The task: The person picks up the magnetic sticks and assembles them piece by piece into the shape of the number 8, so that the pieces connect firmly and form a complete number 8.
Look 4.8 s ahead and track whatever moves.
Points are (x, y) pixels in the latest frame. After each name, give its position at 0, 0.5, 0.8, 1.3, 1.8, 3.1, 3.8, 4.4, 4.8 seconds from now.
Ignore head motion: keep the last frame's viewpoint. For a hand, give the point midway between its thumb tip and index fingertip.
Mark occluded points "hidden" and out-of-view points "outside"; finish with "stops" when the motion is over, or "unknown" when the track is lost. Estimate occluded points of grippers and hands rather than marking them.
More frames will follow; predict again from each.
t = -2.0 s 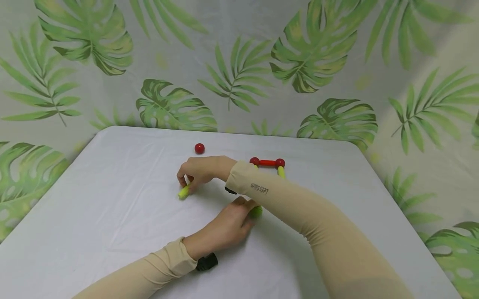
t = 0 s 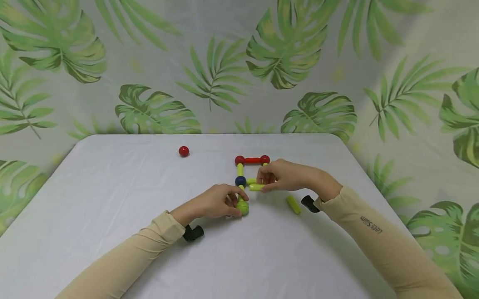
yellow-green magnetic stick: (258, 188) (260, 197) (259, 204) (256, 209) stops
right hand: (264, 189) (267, 199) (266, 205) (263, 210) (262, 210) (261, 207) (243, 169) (207, 149) (191, 150)

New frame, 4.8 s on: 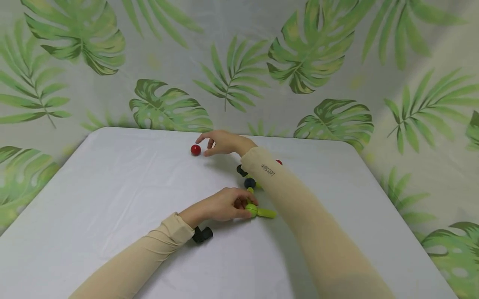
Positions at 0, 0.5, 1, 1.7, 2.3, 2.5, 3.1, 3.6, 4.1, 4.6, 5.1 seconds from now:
red magnetic ball: (195, 150) (194, 150) (196, 153) (210, 153) (226, 152) (235, 153) (259, 162) (276, 183) (285, 200) (286, 212) (285, 214)
right hand: (204, 149) (194, 152) (198, 155) (213, 155) (228, 154) (236, 155) (261, 164) (277, 185) (287, 203) (289, 214) (287, 216)

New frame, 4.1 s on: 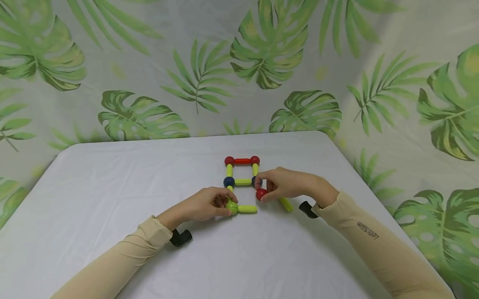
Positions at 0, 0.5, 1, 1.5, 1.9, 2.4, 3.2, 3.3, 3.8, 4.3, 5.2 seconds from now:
red magnetic ball: (262, 194) (264, 206) stops
yellow-green magnetic stick: (286, 204) (286, 204) (286, 204) (286, 204) (286, 204) (286, 204) (287, 202) (287, 202) (283, 196) (268, 189) (260, 193)
left hand: (238, 208) (237, 209) (237, 209) (238, 207) (238, 191) (236, 182) stops
right hand: (263, 196) (266, 207) (264, 209) (264, 209) (270, 203) (283, 196) (286, 200) (287, 200) (283, 194) (270, 187) (263, 192)

